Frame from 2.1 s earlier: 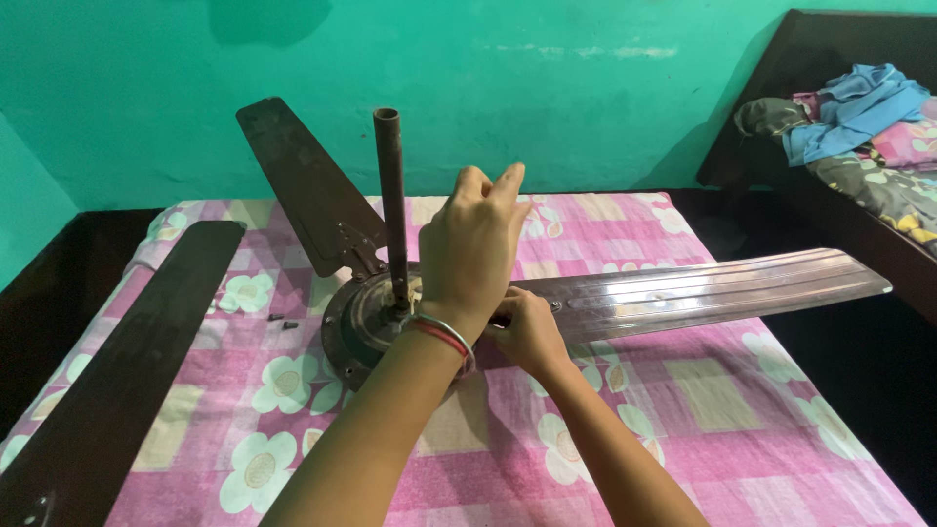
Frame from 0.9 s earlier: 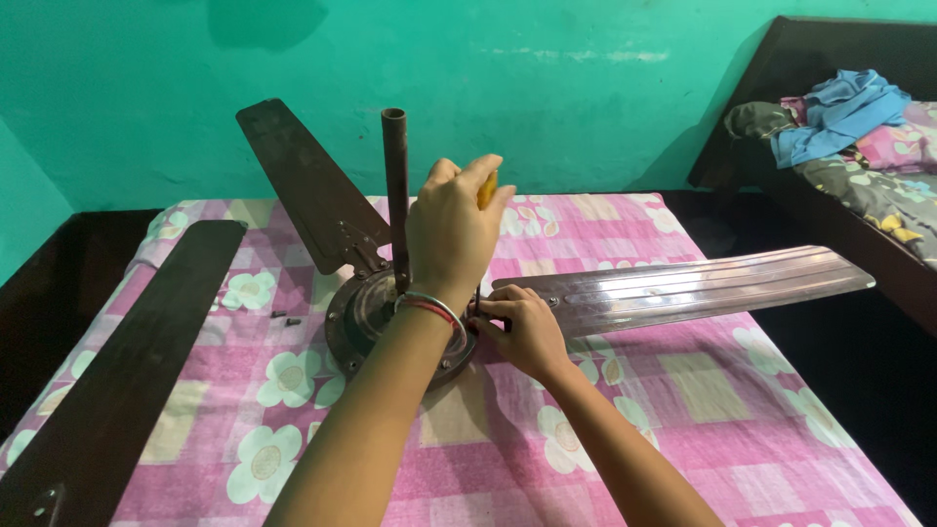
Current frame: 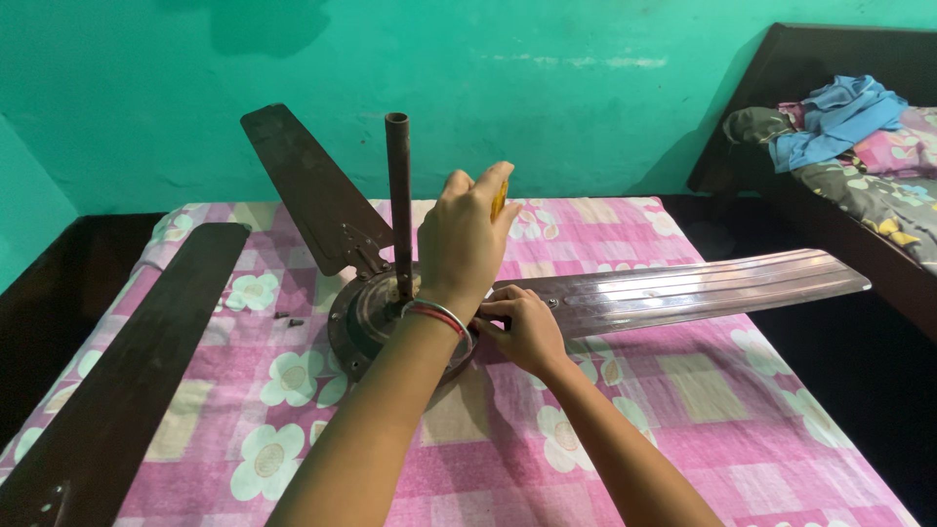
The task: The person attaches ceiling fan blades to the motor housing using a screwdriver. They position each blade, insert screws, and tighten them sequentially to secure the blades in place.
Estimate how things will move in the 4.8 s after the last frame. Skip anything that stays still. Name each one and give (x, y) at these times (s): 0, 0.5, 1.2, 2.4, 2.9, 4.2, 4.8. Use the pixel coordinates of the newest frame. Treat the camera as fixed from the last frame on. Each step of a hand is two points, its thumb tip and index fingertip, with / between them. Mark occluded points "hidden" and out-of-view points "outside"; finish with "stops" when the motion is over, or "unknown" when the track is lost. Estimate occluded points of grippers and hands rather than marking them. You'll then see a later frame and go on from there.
left hand: (512, 211)/(500, 169) (510, 201)/(509, 147) (509, 210)/(500, 158) (514, 203)/(514, 159) (512, 203)/(507, 150) (506, 215)/(508, 160) (508, 216)/(505, 166)
right hand: (475, 322)/(472, 311) (475, 322)/(472, 311) (478, 323)/(473, 311) (478, 322)/(474, 312) (478, 323)/(476, 313) (589, 307)/(611, 314) (560, 310)/(547, 308)

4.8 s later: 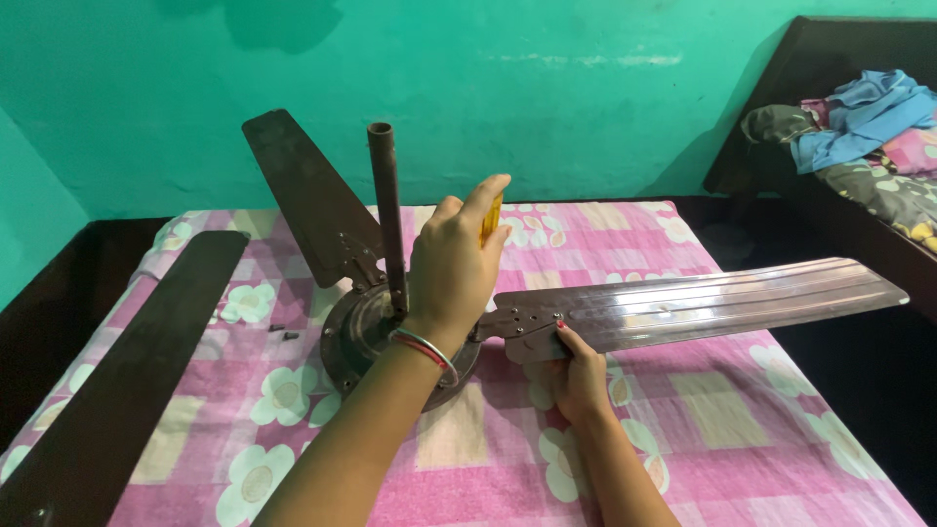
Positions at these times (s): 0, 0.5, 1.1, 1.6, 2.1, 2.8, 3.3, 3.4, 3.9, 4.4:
yellow-handled screwdriver: (490, 222) (488, 222) (492, 222) (487, 219) (504, 234) (506, 230) (501, 216) (499, 217) (446, 390) (418, 456)
left hand: (504, 231)/(499, 179) (503, 221)/(505, 158) (509, 225)/(504, 167) (496, 220)/(496, 157) (517, 239)/(511, 188) (518, 238)/(509, 178) (506, 232)/(503, 172) (508, 227)/(501, 166) (442, 381)/(421, 348) (375, 355)/(359, 346)
right hand: (564, 325)/(551, 322) (564, 325)/(552, 327) (562, 326)/(551, 325) (559, 324)/(551, 327) (558, 324)/(549, 328) (558, 322)/(551, 325) (556, 325)/(548, 329) (557, 325)/(547, 330) (563, 326)/(545, 328) (537, 329)/(526, 343)

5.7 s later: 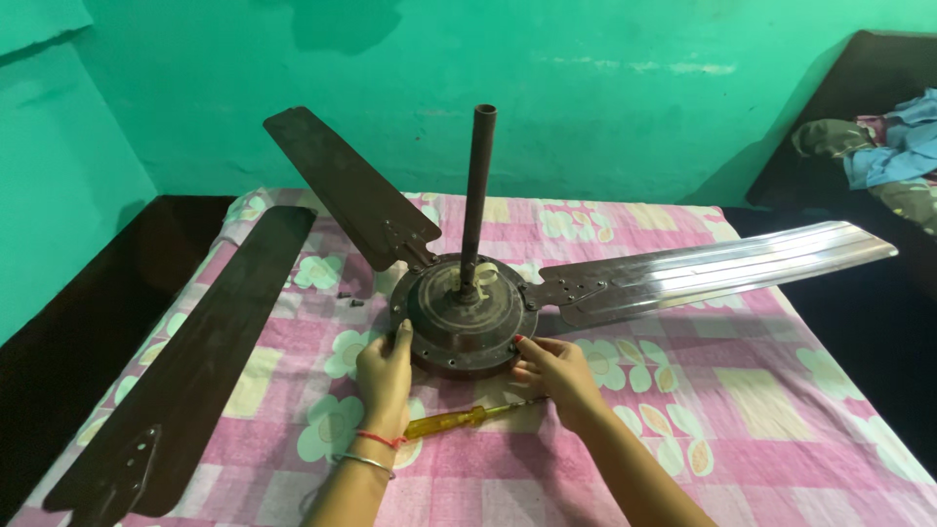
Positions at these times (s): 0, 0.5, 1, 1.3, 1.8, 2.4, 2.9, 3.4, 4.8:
left hand: (407, 323)/(413, 347) (416, 336)/(422, 366) (410, 330)/(419, 352) (418, 340)/(425, 353) (417, 336)/(423, 342) (412, 340)/(418, 340) (421, 348)/(432, 352) (445, 305)/(416, 278) (463, 357)/(418, 361)
right hand: (524, 337)/(514, 342) (530, 329)/(521, 331) (522, 337)/(514, 339) (525, 336)/(515, 343) (522, 334)/(514, 341) (524, 347)/(517, 347) (511, 353)/(507, 355) (517, 352)/(510, 352) (528, 323)/(518, 326)

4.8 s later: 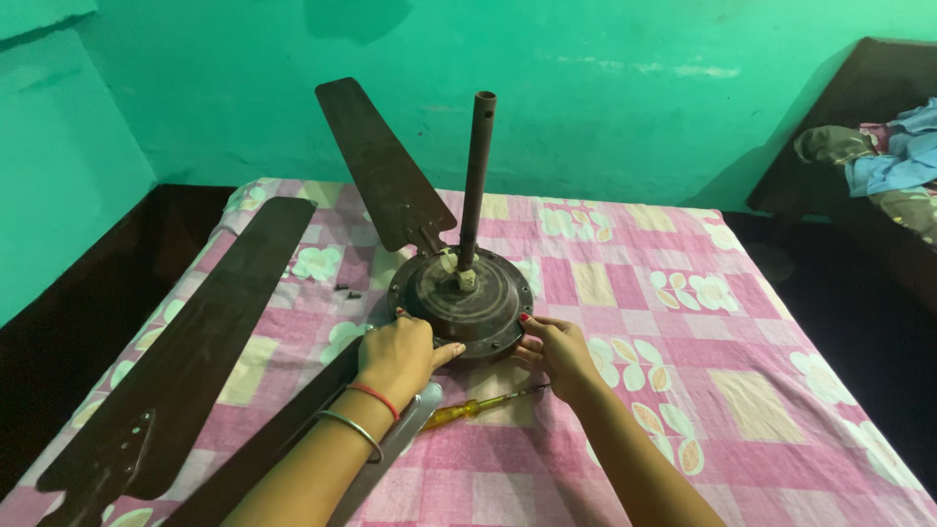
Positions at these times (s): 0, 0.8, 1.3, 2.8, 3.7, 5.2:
brown fan blade: (208, 343) (208, 343) (120, 302) outside (831, 358) (691, 303)
left hand: (460, 349)/(415, 353) (453, 350)/(403, 326) (221, 354)/(166, 341) (184, 399)/(48, 268) (496, 349)/(510, 201) (634, 358)/(620, 286)
right hand: (526, 317)/(516, 320) (514, 319)/(544, 294) (295, 327)/(284, 308) (217, 284)/(89, 238) (571, 271)/(571, 168) (692, 352)/(664, 283)

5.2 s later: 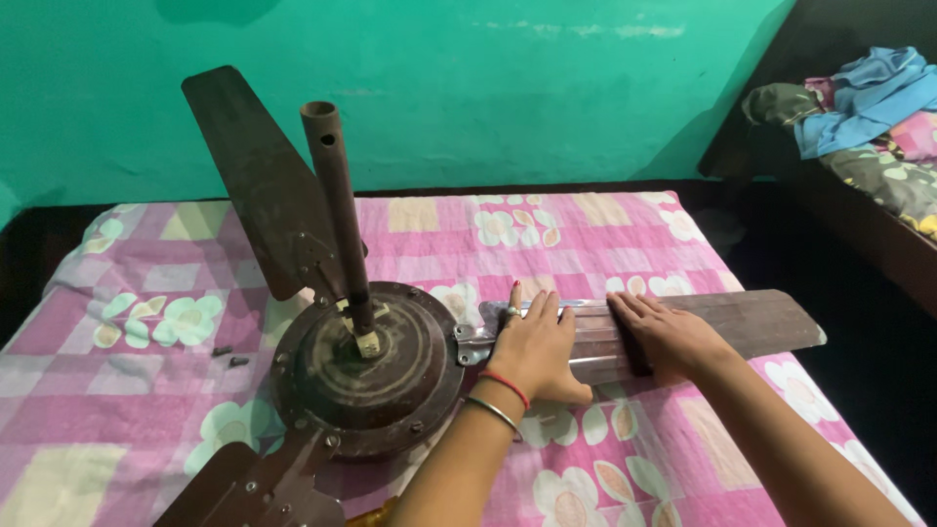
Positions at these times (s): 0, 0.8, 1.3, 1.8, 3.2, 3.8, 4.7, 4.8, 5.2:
small dark screw: (221, 351) (221, 351) (221, 351) (221, 351) (221, 351) (221, 351) (151, 400) (143, 406) (151, 376)
small dark screw: (239, 362) (239, 362) (239, 362) (239, 362) (239, 362) (239, 362) (207, 359) (203, 358) (188, 357)
left hand: (583, 397)/(561, 306) (528, 379)/(547, 381) (530, 382)/(540, 407) (526, 381)/(556, 383) (444, 370)/(453, 356) (155, 392)/(161, 382) (145, 403)/(148, 400) (133, 426)/(138, 419) (136, 393)/(136, 384)
right hand: (651, 372)/(613, 291) (569, 394)/(541, 331) (572, 388)/(543, 333) (569, 393)/(541, 331) (461, 423)/(455, 350) (211, 385)/(200, 370) (217, 393)/(214, 368) (195, 380)/(188, 360) (168, 376)/(159, 355)

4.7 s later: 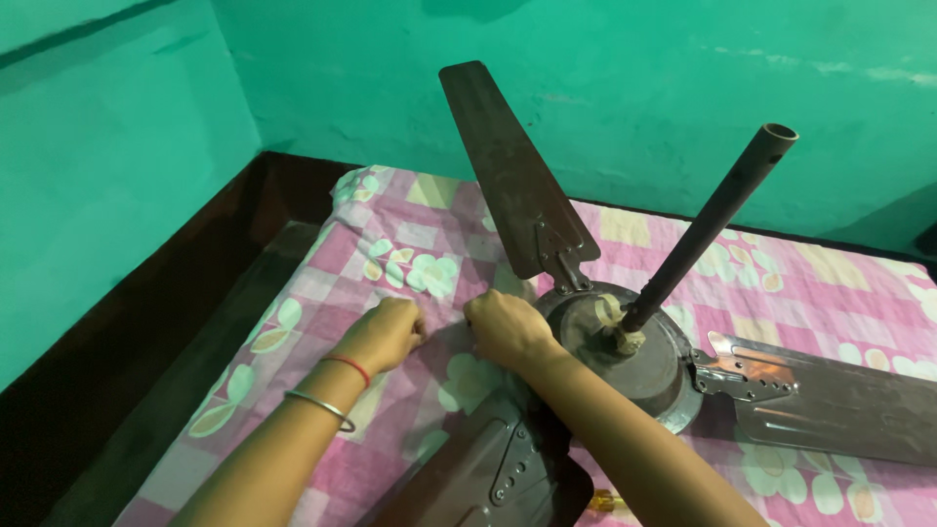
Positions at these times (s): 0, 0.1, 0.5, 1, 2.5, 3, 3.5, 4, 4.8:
yellow-handled screwdriver: (605, 502) (605, 502) (605, 502) (605, 502) (693, 344) (683, 343) (685, 346) (683, 348) (668, 325)
small dark screw: (415, 337) (409, 340) (454, 320) (428, 371) stops
small dark screw: (468, 317) (467, 316) (502, 315) (755, 387) (714, 355) (717, 357) (718, 357) hidden hidden
left hand: (420, 339)/(421, 337) (414, 355)/(416, 350) (462, 331)/(457, 324) (629, 469)/(633, 465) (695, 367)/(697, 343) (677, 367)/(684, 343) (683, 366)/(686, 346) (690, 363)/(687, 343) (678, 340)/(674, 317)
right hand: (479, 349)/(478, 326) (472, 333)/(465, 314) (506, 326)/(501, 307) (765, 397)/(764, 377) (735, 362)/(725, 348) (733, 361)/(725, 344) (734, 359)/(724, 352) (740, 379)/(719, 351) (722, 355)/(718, 354)

